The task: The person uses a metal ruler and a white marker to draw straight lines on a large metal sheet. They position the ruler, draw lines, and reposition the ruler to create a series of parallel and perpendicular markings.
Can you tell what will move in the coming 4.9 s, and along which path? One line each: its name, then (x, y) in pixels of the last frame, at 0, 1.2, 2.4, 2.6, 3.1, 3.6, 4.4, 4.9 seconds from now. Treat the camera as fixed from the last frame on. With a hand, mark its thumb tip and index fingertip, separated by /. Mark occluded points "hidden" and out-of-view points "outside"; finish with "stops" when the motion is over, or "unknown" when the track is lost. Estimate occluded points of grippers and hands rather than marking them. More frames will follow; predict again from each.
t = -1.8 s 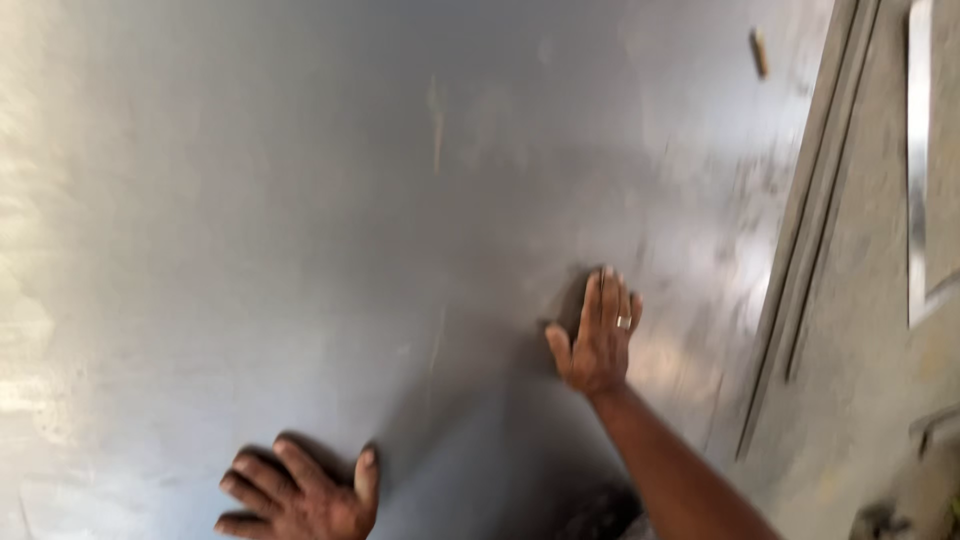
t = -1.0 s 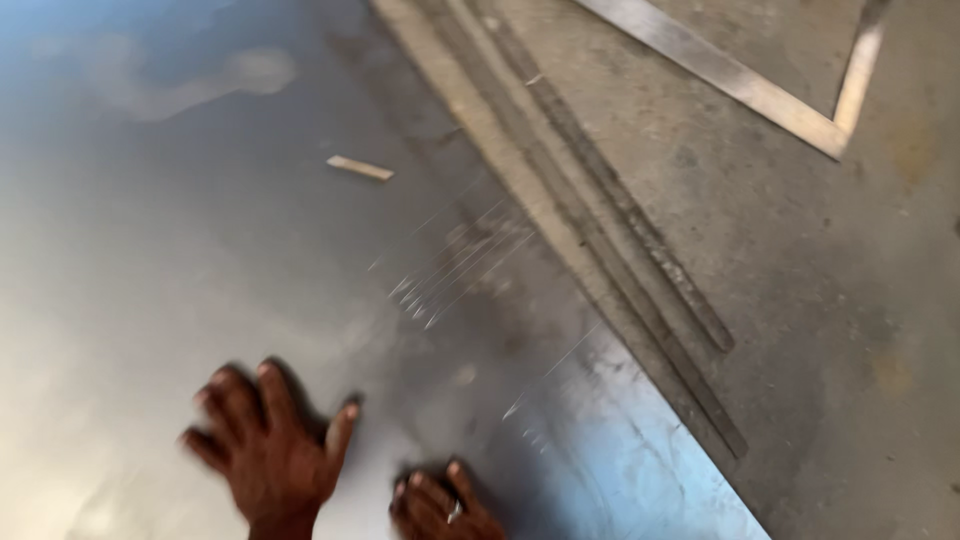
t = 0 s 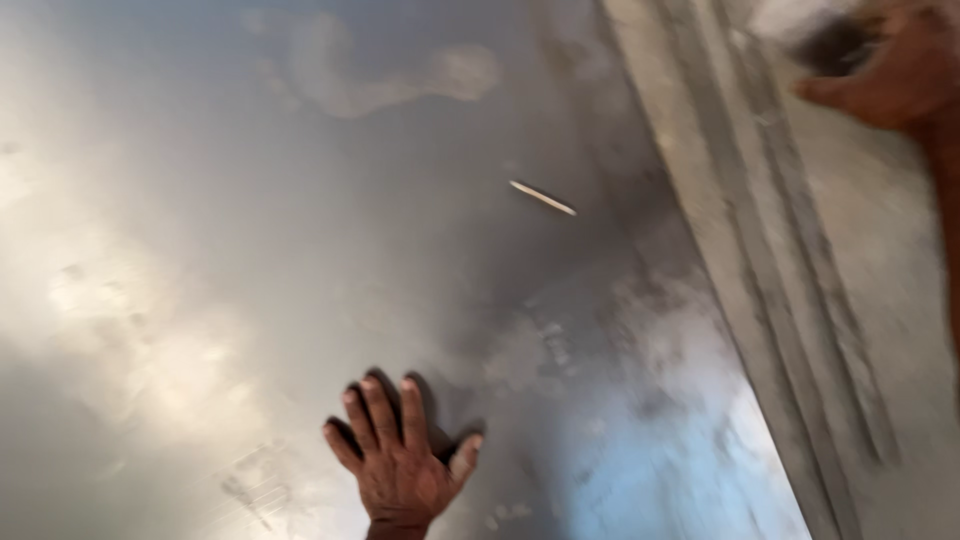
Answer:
L-shaped steel ruler: hidden (619, 400) (499, 440) (475, 412) (500, 348) (495, 350) (517, 459) (517, 451)
left hand: (472, 434)/(403, 377) outside/(366, 527) outside outside (262, 528)/(207, 494) (270, 524)/(217, 493) (285, 533)/(226, 490) (265, 529)/(210, 487)

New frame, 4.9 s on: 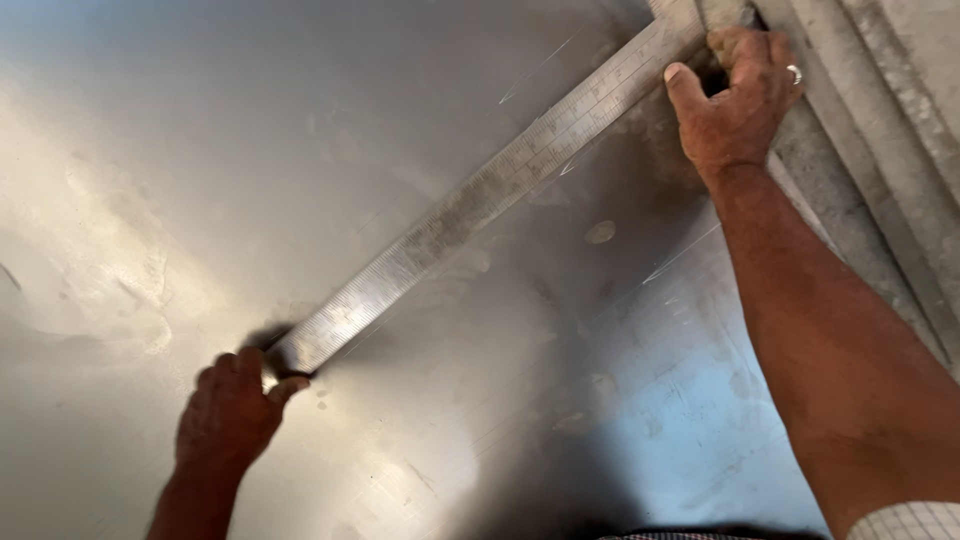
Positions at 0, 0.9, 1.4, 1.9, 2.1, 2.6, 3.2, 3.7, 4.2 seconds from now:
L-shaped steel ruler: (487, 192) (505, 186) (503, 191) (497, 198) (500, 194) (496, 196) (499, 197) stops
left hand: (309, 387)/(255, 358) (318, 394)/(279, 372) (309, 394)/(269, 369) (316, 395)/(280, 377) (318, 394)/(282, 364) (320, 391)/(276, 369) (317, 389)/(274, 369) (320, 388)/(274, 363) (321, 387)/(275, 351)
right hand: (678, 78)/(710, 50) (685, 86)/(725, 9) (697, 91)/(709, 66) (683, 78)/(738, 24) (690, 65)/(726, 20) (750, 53)/(746, 46) (739, 66)/(736, 63) (747, 62)/(739, 64) (733, 64)/(728, 60)

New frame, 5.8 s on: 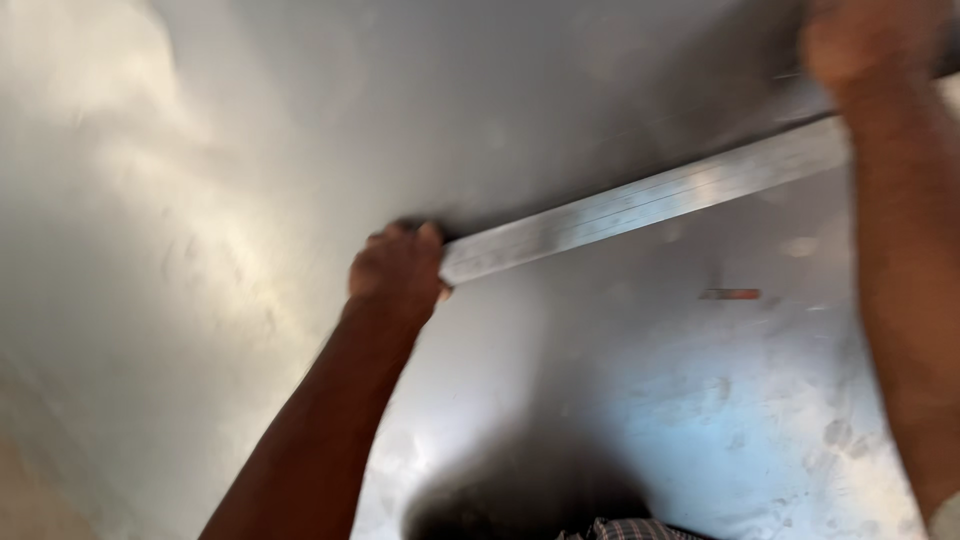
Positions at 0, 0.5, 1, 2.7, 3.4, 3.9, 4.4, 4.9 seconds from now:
L-shaped steel ruler: (675, 192) (595, 216) (608, 209) (588, 216) (666, 182) (656, 177) (652, 186) (630, 199)
white chalk marker: hidden (637, 175) (516, 274) (514, 263) (521, 291) (525, 272) (540, 265) (543, 258)
left hand: (446, 291)/(414, 251) (437, 298)/(405, 254) (436, 297)/(404, 250) (439, 277)/(419, 224) (444, 293)/(404, 253) (445, 291)/(399, 252) (447, 290)/(404, 258) (444, 291)/(406, 250)

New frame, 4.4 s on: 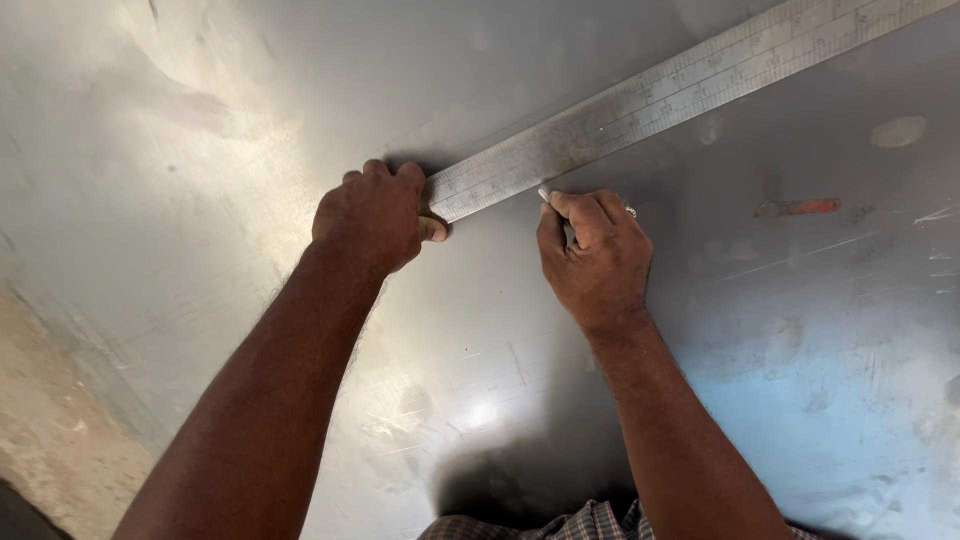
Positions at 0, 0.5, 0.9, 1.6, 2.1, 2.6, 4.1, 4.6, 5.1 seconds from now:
L-shaped steel ruler: (682, 87) (648, 102) (648, 106) (641, 103) (642, 107) (637, 107) (604, 122) (596, 123) (592, 124)
white chalk marker: (552, 202) (546, 199) (544, 199) (546, 194) (544, 195) (542, 192) (539, 192) (566, 186) (565, 181)
left hand: (447, 237)/(401, 206) (444, 238)/(404, 197) (445, 238)/(406, 198) (444, 236)/(393, 200) (444, 237)/(394, 209) (440, 242)/(397, 202) (414, 234)/(402, 192) (413, 240)/(402, 191) (421, 238)/(409, 189)
right hand: (546, 204)/(555, 201) (546, 202)/(548, 206) (544, 202)/(549, 198) (545, 197)/(553, 198) (544, 196)/(550, 196) (545, 195)/(548, 204) (555, 184)/(556, 200) (553, 181)/(556, 190) (562, 175)/(563, 189)

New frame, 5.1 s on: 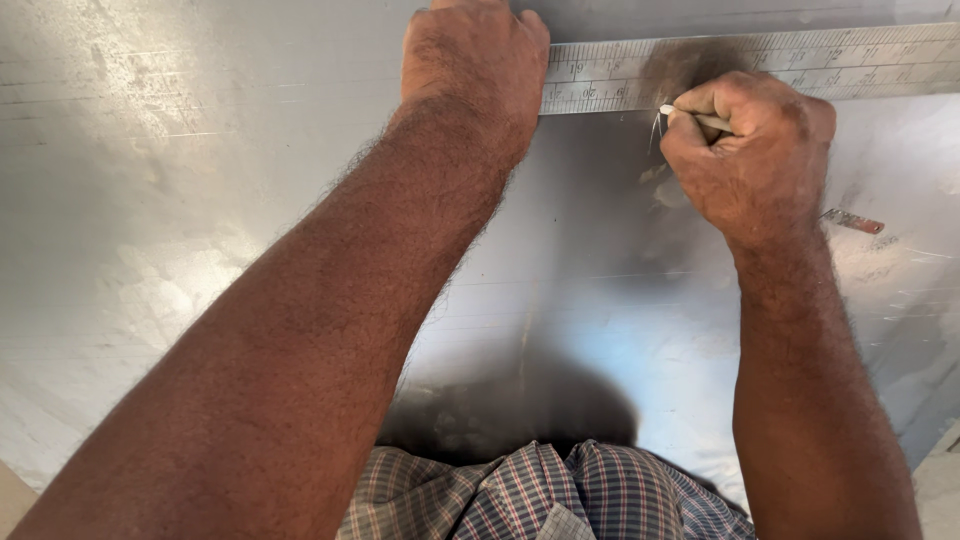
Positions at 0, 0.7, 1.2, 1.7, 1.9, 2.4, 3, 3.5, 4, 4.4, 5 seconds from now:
L-shaped steel ruler: (795, 63) (801, 66) (816, 67) (761, 52) (645, 44) (340, 79) (370, 90) (394, 89) (400, 94) (404, 91) (390, 88)
white chalk marker: (696, 118) (904, 139) hidden hidden hidden outside (732, 16) (752, 59) (753, 65) (755, 67) (769, 25)
left hand: (484, 122)/(492, 50) (487, 121)/(488, 59) (520, 132)/(483, 77) (516, 137)/(492, 54) (521, 136)/(499, 44) (517, 133)/(482, 49) (380, 143)/(391, 25) (381, 142)/(407, 33) (385, 141)/(413, 29) stops
right hand: (695, 110)/(691, 126) (897, 134)/(907, 136) outside outside outside (753, 6)/(763, 9) (727, 17)/(741, 47) (719, 24)/(735, 54) (726, 17)/(747, 72) (727, 18)/(748, 90) (763, 42)/(767, 56)

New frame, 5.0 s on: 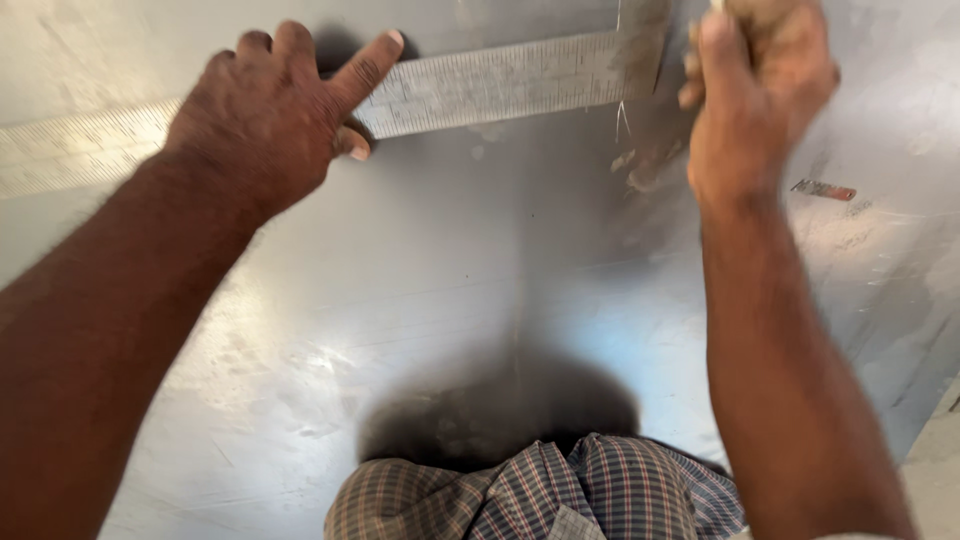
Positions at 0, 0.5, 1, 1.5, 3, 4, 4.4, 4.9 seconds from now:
white chalk marker: (717, 9) (628, 168) (608, 148) (604, 138) (581, 151) (567, 124) (562, 174) (571, 124)
right hand: (713, 25)/(719, 38) (630, 177)/(641, 156) (597, 134)/(603, 146) (596, 125)/(602, 141) (568, 135)/(571, 149) (566, 125)/(572, 142) (564, 168)/(568, 175) (582, 118)/(577, 139)

